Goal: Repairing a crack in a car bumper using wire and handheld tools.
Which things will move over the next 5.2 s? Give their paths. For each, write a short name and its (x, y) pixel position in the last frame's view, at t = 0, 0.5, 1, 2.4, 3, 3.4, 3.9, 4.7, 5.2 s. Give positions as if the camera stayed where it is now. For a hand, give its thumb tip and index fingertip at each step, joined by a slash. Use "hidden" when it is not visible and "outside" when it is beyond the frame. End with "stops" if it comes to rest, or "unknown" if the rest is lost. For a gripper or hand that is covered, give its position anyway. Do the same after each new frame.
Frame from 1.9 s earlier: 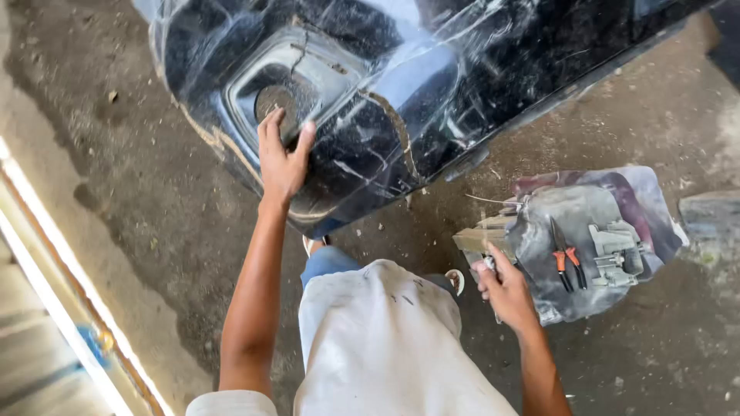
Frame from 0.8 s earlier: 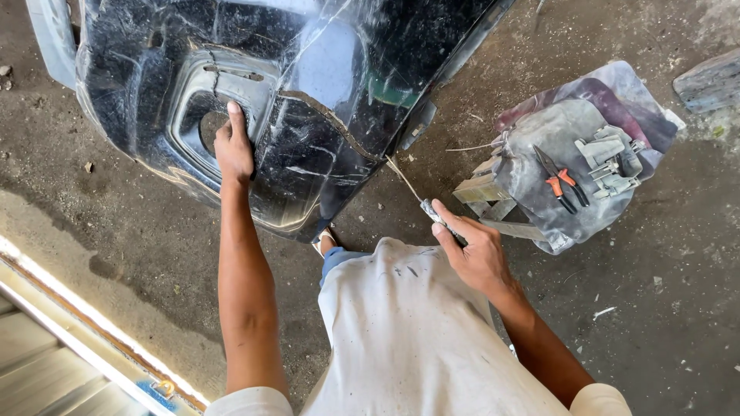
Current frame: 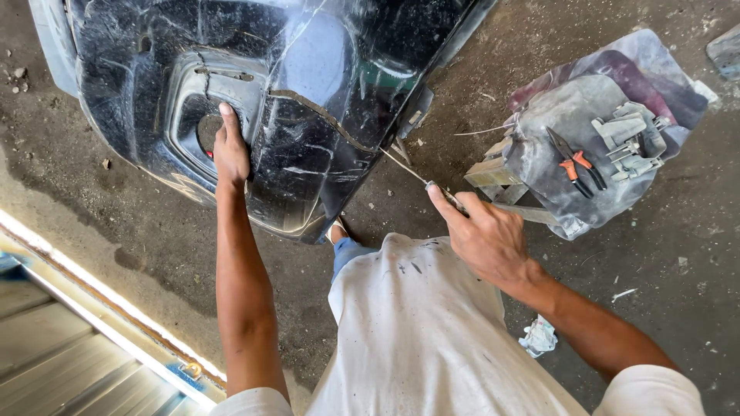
left hand: (222, 107)/(234, 118) (224, 109)/(244, 130) (225, 103)/(249, 129) (403, 166)/(345, 138) (347, 132)/(294, 103) (352, 129)/(305, 96) (395, 185)/(370, 155) (407, 184)/(371, 151) (408, 181)/(369, 149)
right hand: (451, 214)/(434, 188) (433, 205)/(427, 182) (441, 192)/(434, 171) (436, 215)/(434, 190) (440, 217)/(436, 195) (440, 216)/(438, 193) (439, 214)/(434, 193) stops

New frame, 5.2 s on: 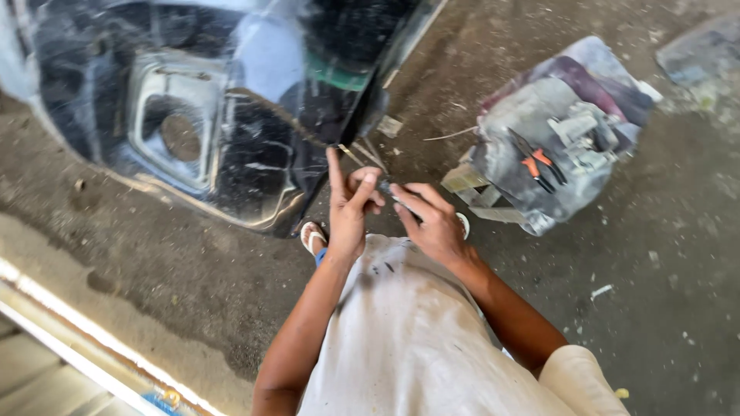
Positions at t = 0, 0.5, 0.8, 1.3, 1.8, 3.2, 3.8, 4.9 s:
screwdriver with silver handle: (385, 187) (392, 188) (535, 174) (542, 165) (499, 178) (383, 188) (376, 191) (375, 187)
pliers with orange and black handles: (534, 159) (534, 159) (534, 159) (528, 165) (451, 183) (303, 175) stops
left hand: (370, 177)/(334, 149) (380, 175)/(331, 151) (383, 180)/(330, 152) (361, 201)/(363, 193) (392, 219)/(381, 204) (314, 189)/(303, 162) (314, 186)/(295, 163) (306, 190)/(298, 164)
right hand: (400, 206)/(395, 185) (406, 210)/(401, 187) (521, 172)/(533, 165) (530, 185)/(542, 181) (473, 211)/(478, 209) (392, 202)/(388, 183) (389, 202)/(383, 180) (390, 203)/(380, 184)

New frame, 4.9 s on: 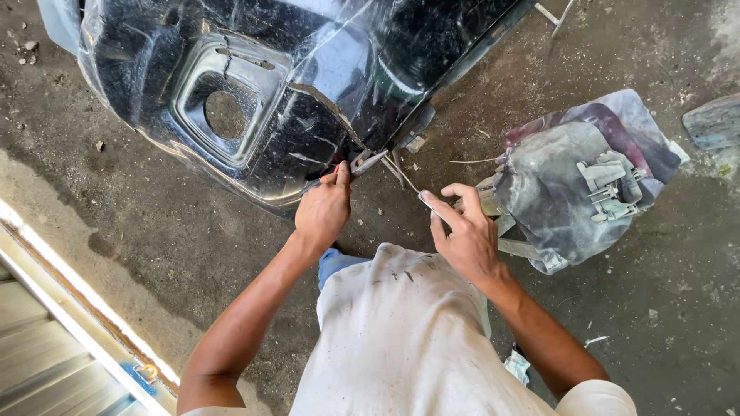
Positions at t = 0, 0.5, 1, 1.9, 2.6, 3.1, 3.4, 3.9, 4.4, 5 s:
left hand: (345, 188)/(340, 161) (344, 190)/(343, 164) (345, 190)/(344, 165) (353, 192)/(350, 182) (345, 192)/(347, 172) (341, 190)/(343, 176) (340, 193)/(344, 177) (345, 187)/(344, 172) (352, 194)/(343, 180) (368, 199)/(356, 193)
right hand: (434, 215)/(427, 195) (436, 203)/(430, 190) (430, 203)/(426, 187) (434, 209)/(435, 186) (443, 208)/(438, 191) (436, 195)/(434, 177) (440, 202)/(430, 187) (438, 209)/(434, 192) (436, 209)/(434, 193) (442, 208)/(437, 188)

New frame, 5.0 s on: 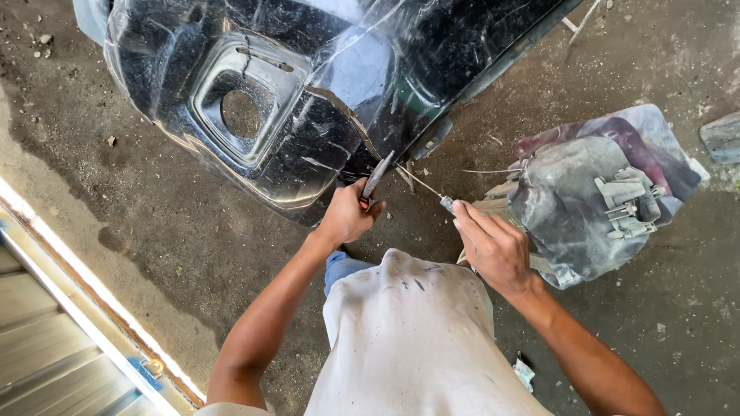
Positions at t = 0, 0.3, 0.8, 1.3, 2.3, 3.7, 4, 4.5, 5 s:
left hand: (383, 208)/(371, 201) (368, 211)/(369, 200) (371, 215)/(367, 200) stops
right hand: (459, 223)/(457, 203) (454, 222)/(444, 210) (451, 216)/(452, 196) (458, 215)/(455, 204) (445, 224)/(449, 203) (446, 221)/(451, 202) (463, 204)/(447, 214) (454, 205)/(456, 200) (448, 201)/(440, 214)

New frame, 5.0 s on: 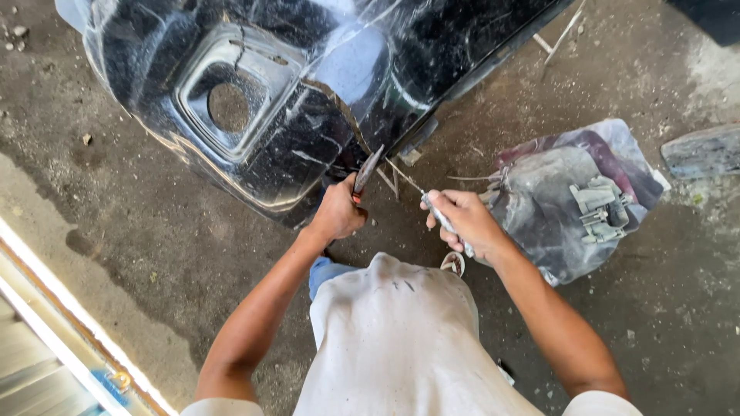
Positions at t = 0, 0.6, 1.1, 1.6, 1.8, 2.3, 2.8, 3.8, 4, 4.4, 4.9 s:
screwdriver with silver handle: (428, 200) (434, 188) (428, 200) (431, 199) (430, 201) (431, 204) (432, 203) (431, 190) (431, 191) (432, 198) (430, 185)
right hand: (433, 197)/(426, 210) (442, 205)/(445, 186) (442, 202)/(430, 208) (439, 202)/(433, 202) (433, 214)/(434, 207) (439, 219)/(437, 204) (442, 225)/(446, 208) (438, 204)/(441, 191) (436, 205)/(437, 197) (439, 208)/(435, 196) (443, 201)/(439, 183)

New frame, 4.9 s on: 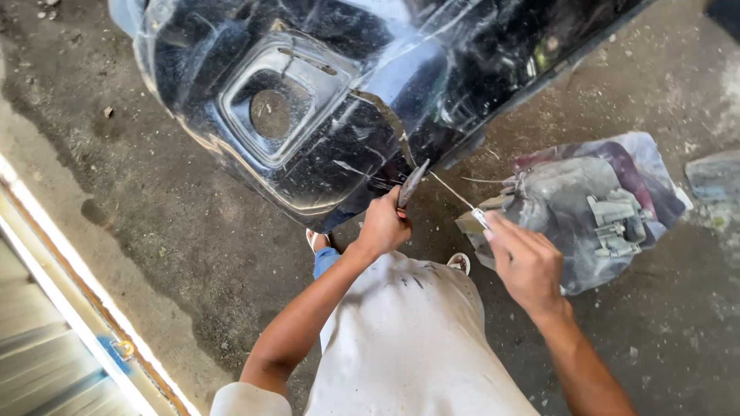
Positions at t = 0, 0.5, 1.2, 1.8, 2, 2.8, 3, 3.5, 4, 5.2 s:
screwdriver with silver handle: (478, 215) (470, 214) (470, 214) (465, 207) (458, 208) (463, 198) (474, 205) (468, 194) (470, 201) (443, 200)
pliers with orange and black handles: (402, 202) (398, 202) (397, 202) (394, 197) (392, 196) (391, 190) stops
left hand: (402, 219)/(403, 203) (398, 221)/(396, 207) (395, 217)/(398, 205) (397, 216)/(393, 202) (398, 215)/(395, 199) (395, 208)/(390, 199) stops
right hand: (490, 233)/(488, 215) (494, 245)/(477, 216) (482, 238)/(471, 216) (482, 214)/(468, 200) (468, 226)/(462, 207) (475, 205)/(463, 191) (476, 217)/(477, 197) (478, 205)/(469, 187) (478, 219)/(482, 202) (456, 210)/(443, 211)

